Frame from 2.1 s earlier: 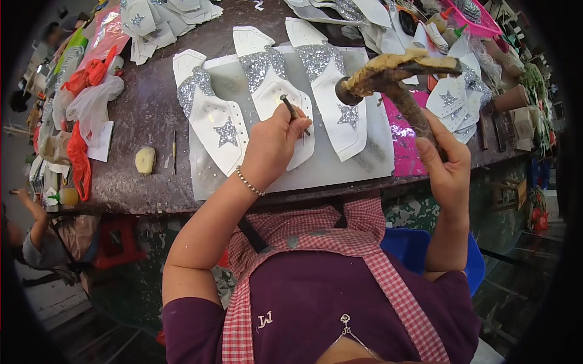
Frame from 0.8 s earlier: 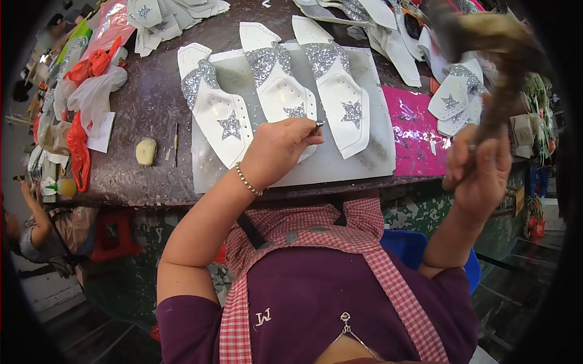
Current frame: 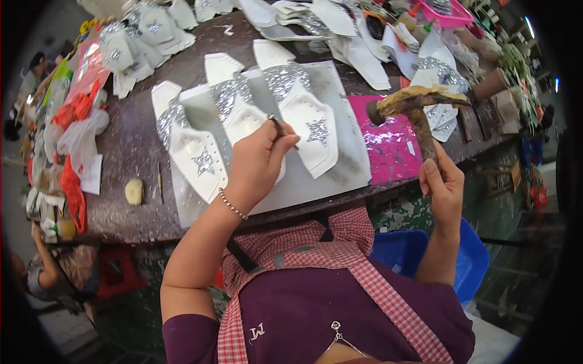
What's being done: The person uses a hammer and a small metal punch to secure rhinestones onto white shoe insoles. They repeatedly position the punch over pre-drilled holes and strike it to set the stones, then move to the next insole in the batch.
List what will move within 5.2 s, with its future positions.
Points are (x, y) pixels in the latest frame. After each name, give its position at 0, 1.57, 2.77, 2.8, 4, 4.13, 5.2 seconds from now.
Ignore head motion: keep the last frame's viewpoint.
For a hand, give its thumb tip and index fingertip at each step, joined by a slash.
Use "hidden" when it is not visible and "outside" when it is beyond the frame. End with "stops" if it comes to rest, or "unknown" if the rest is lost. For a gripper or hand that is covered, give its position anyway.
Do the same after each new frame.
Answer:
claw hammer with wooden handle: (419, 120) (407, 102) (494, 90) (507, 97) (411, 107) (419, 111) (417, 127)
small metal punch: (280, 129) (315, 99) (332, 107) (335, 108) (310, 110) (314, 118) (312, 130)
left hand: (290, 136)/(286, 135) (321, 106)/(316, 107) (333, 121)/(328, 116) (334, 121)/(330, 116) (326, 124)/(318, 124) (324, 128)/(318, 129) (321, 141)/(317, 140)
right hand: (426, 161)/(425, 137) (416, 138)/(417, 115) (475, 132)/(470, 97) (493, 135)/(487, 94) (425, 150)/(427, 121) (428, 153)/(430, 127) (427, 168)/(426, 143)

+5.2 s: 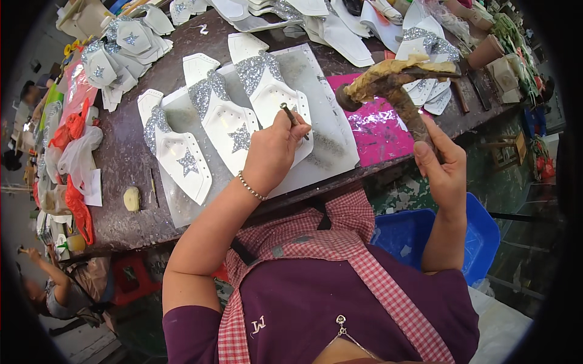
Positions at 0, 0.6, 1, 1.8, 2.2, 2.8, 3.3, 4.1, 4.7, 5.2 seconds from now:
claw hammer with wooden handle: (401, 100) (475, 69) (383, 104) stops
small metal punch: (291, 117) (307, 119) (318, 125) (149, 141) (169, 132) (213, 115) (263, 100) (294, 120) (229, 71) hidden
white shoe piece with glitter band and large star: (174, 147) (174, 147) (174, 147) (184, 142) (170, 142) (221, 117) (431, 57) hidden hidden hidden
white shoe piece with glitter band and large star: (220, 115) (220, 115) (220, 115) (220, 115) (222, 119) (218, 110) (431, 54) hidden hidden hidden
white shoe piece with glitter band and large star: (271, 94) (271, 94) (271, 94) (275, 95) (235, 106) (230, 105) (431, 50) (425, 47) stops
left hand: (302, 127)/(299, 126) (314, 134)/(304, 131) (316, 135)/(306, 131) (163, 133)/(154, 143) (135, 136)/(137, 137) (213, 118)/(206, 95) (271, 100)/(280, 102) (292, 125)/(296, 120) (238, 57)/(249, 66) (267, 31)/(269, 33)
right hand: (416, 144)/(414, 117) (470, 130)/(465, 86) (409, 140)/(407, 110) (281, 84)/(298, 78) (219, 87)/(235, 86) (235, 122)/(242, 69) (440, 44)/(449, 34) (338, 3)/outside outside outside

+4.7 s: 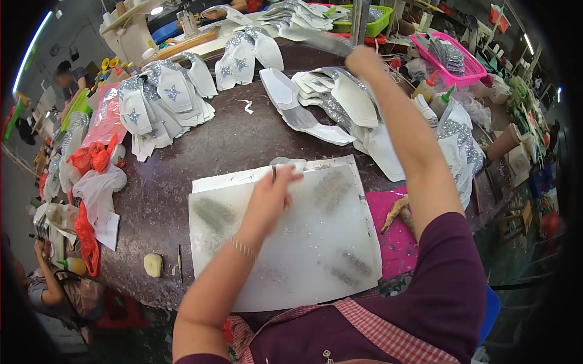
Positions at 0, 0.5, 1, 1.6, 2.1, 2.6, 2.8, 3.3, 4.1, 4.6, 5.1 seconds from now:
claw hammer with wooden handle: (401, 212) (401, 212) (401, 212) (401, 212) (401, 212) (401, 212) (407, 209) (421, 203) (265, 233) (208, 226) (264, 219)
small metal punch: (274, 174) hidden hidden hidden (268, 238) (176, 271) (184, 260) (191, 241) (199, 232) (205, 231) (198, 237)
white shoe piece with glitter band and small star: (297, 115) (295, 106) (287, 104) (226, 222) (223, 230) stops
white shoe piece with glitter band and small star: (351, 96) (350, 96) (352, 109) (281, 226) (279, 218) stops
white shoe piece with glitter band and small star: (335, 45) (332, 73) (343, 64) (293, 213) (323, 170) (321, 193) stops
left hand: (288, 165)/(293, 169) (312, 126)/(313, 128) (277, 113)/(297, 106) (217, 227)/(213, 220) (276, 245)/(265, 229) (176, 267)/(176, 260) (183, 257)/(184, 253) (193, 239)/(193, 237) (205, 240)/(205, 239) stops
right hand: (351, 59)/(357, 59) (336, 78)/(344, 65) (338, 73)/(353, 60) (250, 204)/(270, 154) (296, 146)/(330, 114) (327, 195)/(344, 159) (379, 208)/(393, 178) (430, 223)/(437, 221) (295, 263)/(287, 241) (247, 243)/(226, 217) (295, 252)/(288, 224)

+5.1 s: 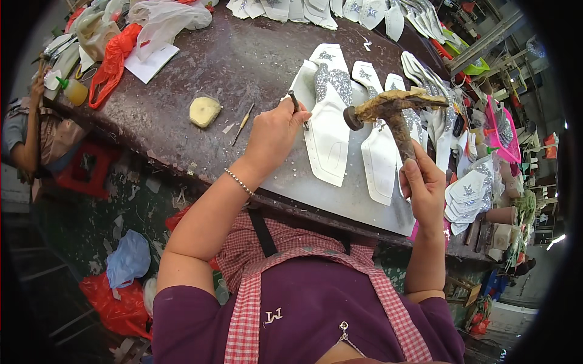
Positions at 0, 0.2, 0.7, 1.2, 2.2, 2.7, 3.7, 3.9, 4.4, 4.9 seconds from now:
claw hammer with wooden handle: (397, 123) (465, 99) (403, 117) (447, 115) (410, 146) (502, 131) (510, 160) (390, 134) (414, 151) (405, 148)
small metal punch: (296, 106) (301, 111) (297, 105) (312, 121) (299, 123) (311, 129) (324, 141) (321, 136) (308, 145) (311, 147)
left hand: (303, 112)/(298, 113) (308, 121)/(303, 118) (307, 115)/(299, 116) (318, 133)/(308, 128) (309, 132)/(302, 129) (320, 142)/(313, 138) (325, 153)/(316, 149) (321, 149)/(314, 145) (318, 158)/(313, 152) (317, 154)/(311, 153)
right hand: (408, 161)/(406, 139) (460, 143)/(451, 110) (413, 160)/(413, 135) (444, 158)/(441, 126) (414, 183)/(414, 161) (486, 175)/(479, 129) (477, 190)/(469, 152) (408, 175)/(413, 147) (421, 187)/(420, 166) (420, 189)/(424, 163)

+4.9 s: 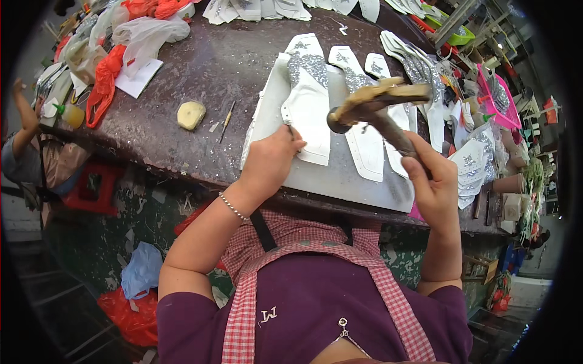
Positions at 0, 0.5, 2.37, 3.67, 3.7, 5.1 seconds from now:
claw hammer with wooden handle: (381, 118) (384, 148) (409, 118) (432, 142) (432, 142) (518, 177)
small metal punch: (292, 134) (337, 105) (348, 118) (346, 132) (346, 132) (366, 150)
left hand: (299, 140)/(294, 140) (345, 113)/(341, 113) (355, 130)/(347, 125) (354, 141)/(348, 137) (354, 142)/(348, 138) (366, 159)/(359, 156)
right hand: (406, 160)/(407, 132) (395, 177)/(397, 158) (429, 156)/(431, 132) (436, 178)/(437, 160) (436, 178)/(436, 161) (500, 204)/(502, 170)

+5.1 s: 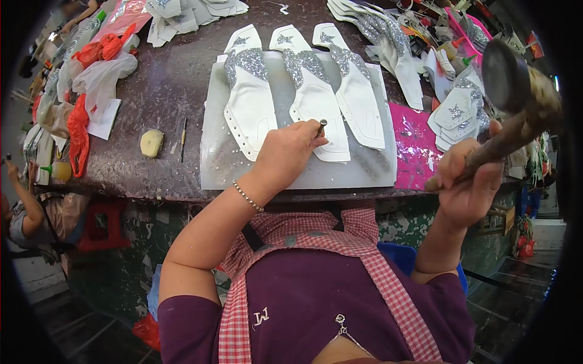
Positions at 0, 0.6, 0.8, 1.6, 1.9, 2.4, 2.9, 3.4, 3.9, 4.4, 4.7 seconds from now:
claw hammer with wooden handle: (510, 123) (398, 122) (397, 120) (377, 122) (401, 107) (380, 110) (383, 104) (390, 67) (417, 98) (414, 106) (445, 92)
small metal punch: (321, 129) (306, 129) (311, 130) (329, 140) (306, 106) (325, 76) (330, 79) (344, 80) (330, 76) (335, 85) (349, 91)
left hand: (323, 140)/(314, 138) (318, 141)/(310, 138) (320, 145)/(312, 141) (326, 149)/(319, 142) (317, 119)/(312, 120) (333, 84)/(329, 85) (335, 90)/(330, 87) (344, 92)/(337, 88) (339, 86)/(329, 91) (343, 96)/(336, 97) (352, 102)/(346, 99)
right hand: (491, 162)/(485, 117) (413, 162)/(412, 141) (413, 161)/(411, 138) (407, 163)/(406, 134) (416, 145)/(416, 125) (393, 139)/(394, 122) (399, 135)/(396, 120) (414, 102)/(415, 82) (429, 137)/(427, 119) (424, 145)/(424, 127) (450, 132)/(447, 112)

